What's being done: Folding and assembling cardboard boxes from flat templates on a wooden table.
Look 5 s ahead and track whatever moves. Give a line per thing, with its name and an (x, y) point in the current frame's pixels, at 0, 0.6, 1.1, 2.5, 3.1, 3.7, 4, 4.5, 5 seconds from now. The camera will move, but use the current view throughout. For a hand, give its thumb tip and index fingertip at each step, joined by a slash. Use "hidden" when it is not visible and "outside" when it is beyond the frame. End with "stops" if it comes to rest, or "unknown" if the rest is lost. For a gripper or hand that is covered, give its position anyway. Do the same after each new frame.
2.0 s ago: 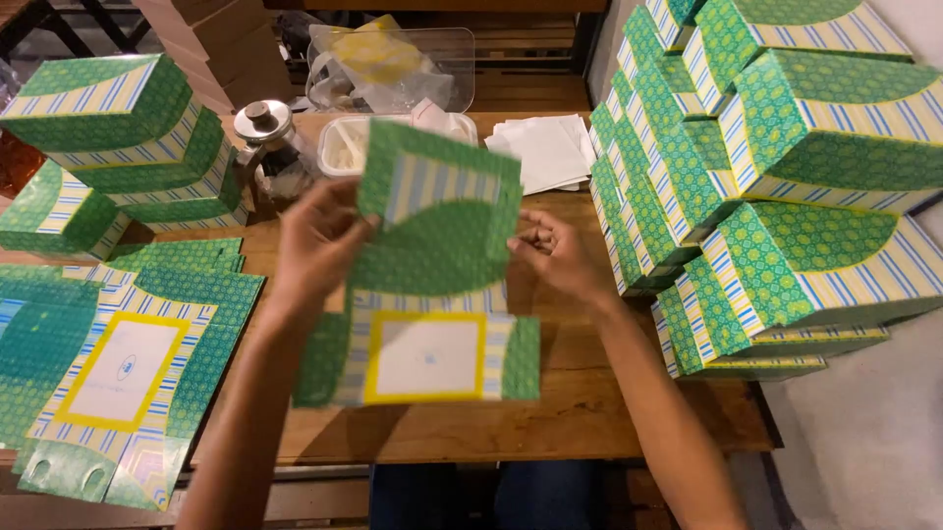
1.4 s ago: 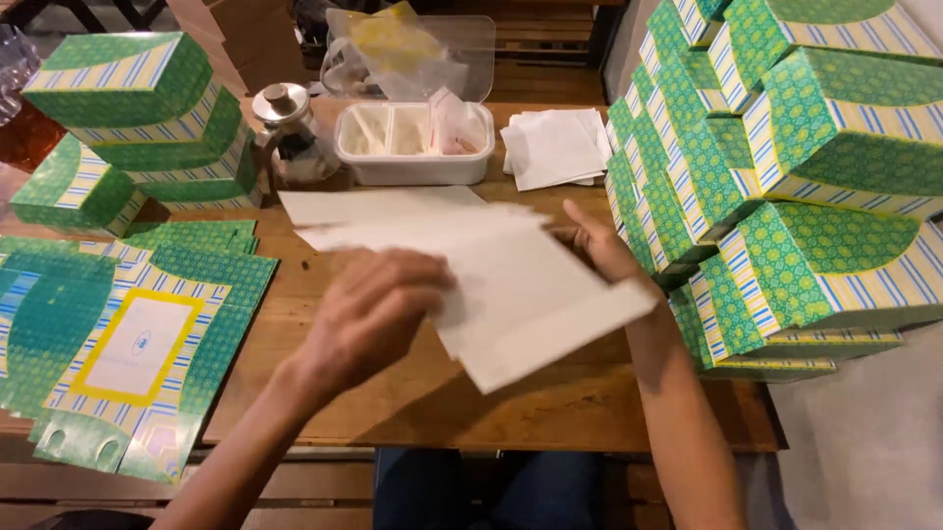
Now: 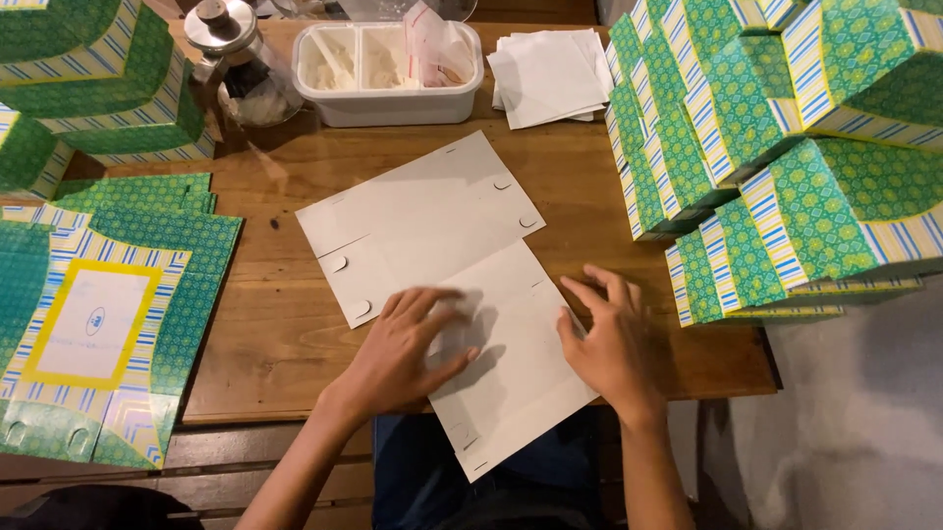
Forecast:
left hand: (467, 353)/(464, 329) (511, 327)/(511, 234) (507, 324)/(513, 280) (511, 339)/(503, 309) (505, 344)/(518, 313) (507, 347)/(516, 313) (506, 345)/(514, 312) (508, 344)/(519, 312) (508, 343)/(522, 312)
right hand: (564, 311)/(563, 282) (535, 291)/(531, 277) (525, 336)/(516, 295) (501, 277)/(503, 238) (528, 355)/(528, 296) (515, 289)/(514, 250) (506, 273)/(511, 235) (529, 349)/(529, 291) (528, 332)/(525, 280)

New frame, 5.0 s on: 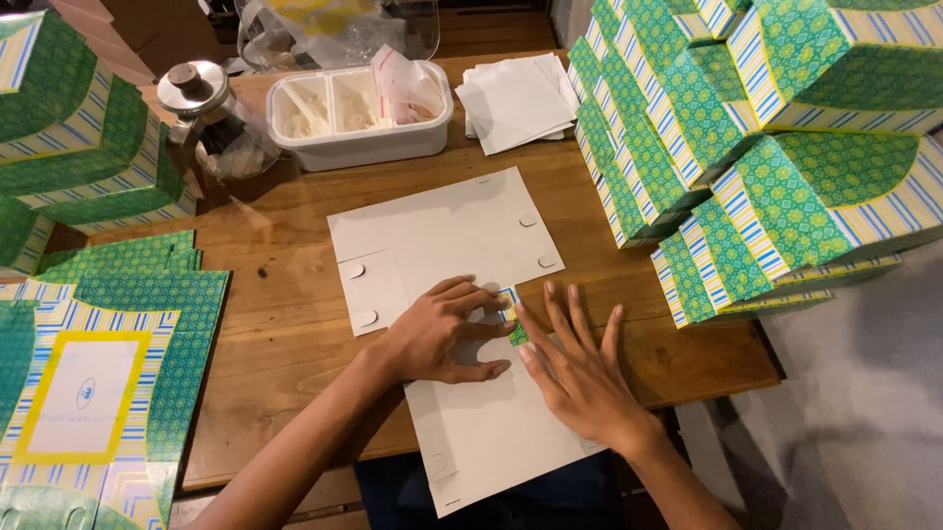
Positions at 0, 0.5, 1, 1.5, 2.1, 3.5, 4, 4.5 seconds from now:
left hand: (504, 367)/(513, 334) (502, 373)/(506, 334) (480, 356)/(480, 312) (403, 423)/(369, 372) (420, 418)/(403, 365) (436, 385)/(421, 344) (443, 357)/(415, 310) (462, 429)/(434, 374)
right hand: (523, 353)/(513, 301) (497, 298)/(495, 262) (519, 372)/(524, 311) (449, 371)/(458, 301) (444, 374)/(449, 313) (443, 379)/(424, 337) stops

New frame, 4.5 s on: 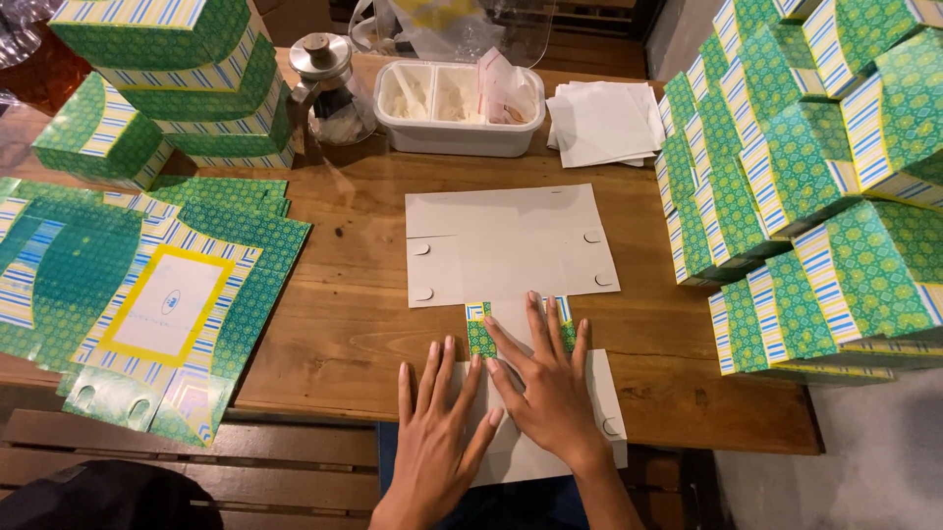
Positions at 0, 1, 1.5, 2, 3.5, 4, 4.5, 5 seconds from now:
green patterned cardboard box template with white reverse: (516, 325) (519, 324) (519, 324) (518, 324) (519, 327) (525, 338) (553, 347) (531, 339)
left hand: (498, 413)/(482, 355) (483, 339)/(477, 297) (491, 359)/(478, 308) (494, 418)/(481, 362) (457, 376)/(476, 313) (462, 357)/(473, 345) (437, 341)/(442, 314) (455, 318)/(463, 310)
right hand: (490, 364)/(483, 318) (491, 362)/(485, 317) (491, 362)/(485, 314) (491, 363)/(487, 314) (526, 349)/(522, 310) (613, 343)/(588, 323) (651, 311)/(652, 330) (607, 287)/(607, 309)

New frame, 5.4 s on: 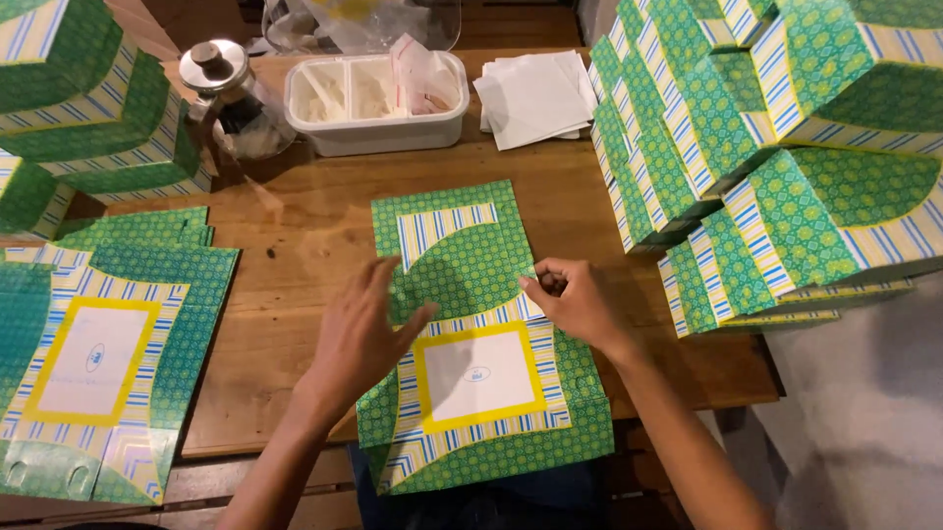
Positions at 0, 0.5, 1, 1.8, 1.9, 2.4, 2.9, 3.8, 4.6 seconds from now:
left hand: (430, 310)/(402, 259) (515, 328)/(508, 272) (515, 339)/(509, 298) (508, 324)/(500, 305) (508, 325)/(503, 303) (509, 325)/(500, 306) (504, 327)/(500, 300) (507, 331)/(503, 307) (507, 326)/(497, 308)
right hand: (520, 285)/(526, 293) (547, 273)/(536, 289) (527, 317)/(515, 306) (506, 353)/(515, 299) (502, 345)/(509, 292) (491, 301)/(505, 260) (504, 361)/(509, 302) (496, 307)/(504, 273) (509, 369)/(510, 314)

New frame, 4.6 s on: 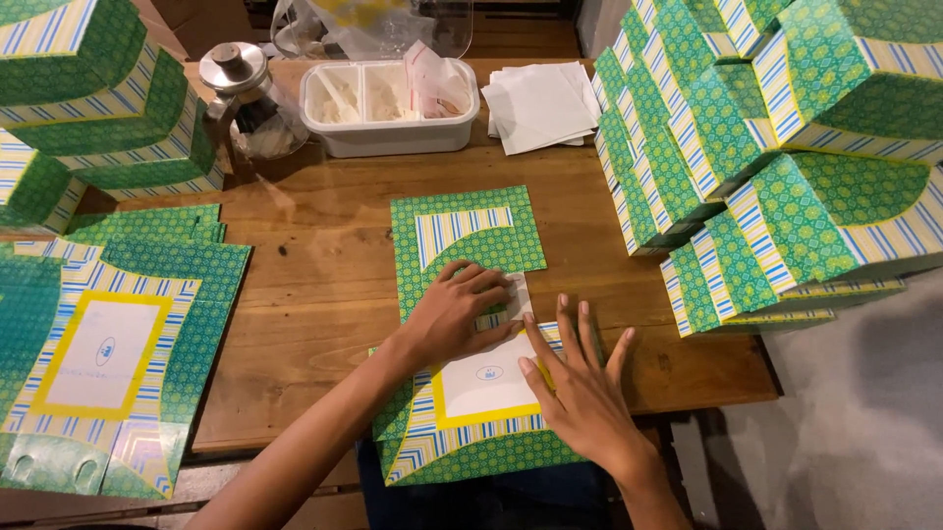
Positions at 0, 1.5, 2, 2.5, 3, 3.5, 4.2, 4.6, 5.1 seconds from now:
left hand: (520, 321)/(509, 304) (452, 294)/(465, 260) (423, 373)/(393, 329) (470, 383)/(437, 333) (463, 373)/(414, 327) (452, 348)/(414, 313) (449, 248)/(421, 208) (452, 228)/(427, 208) (436, 249)/(426, 238)
right hand: (523, 363)/(522, 311) (457, 342)/(483, 285) (459, 343)/(468, 295) (465, 349)/(477, 299) stops

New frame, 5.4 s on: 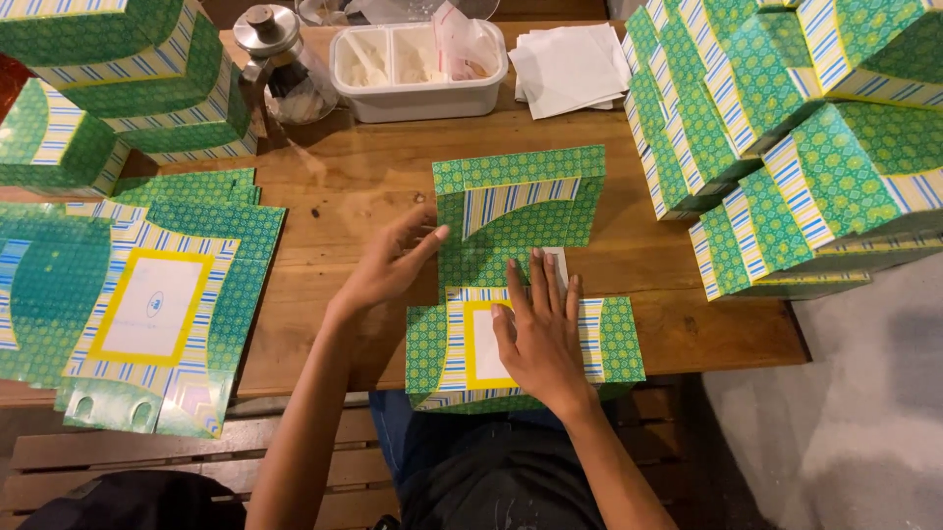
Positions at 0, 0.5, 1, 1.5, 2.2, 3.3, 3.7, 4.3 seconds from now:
left hand: (447, 236)/(457, 218) (457, 254)/(448, 203) (455, 295)/(430, 239) (481, 320)/(472, 265) (484, 320)/(472, 281) (494, 347)/(478, 292) (500, 307)/(474, 264) (505, 320)/(475, 270)
right hand: (493, 309)/(507, 265) (494, 307)/(506, 266) (496, 309)/(492, 266) (492, 315)/(486, 264) (483, 320)/(475, 276) stops

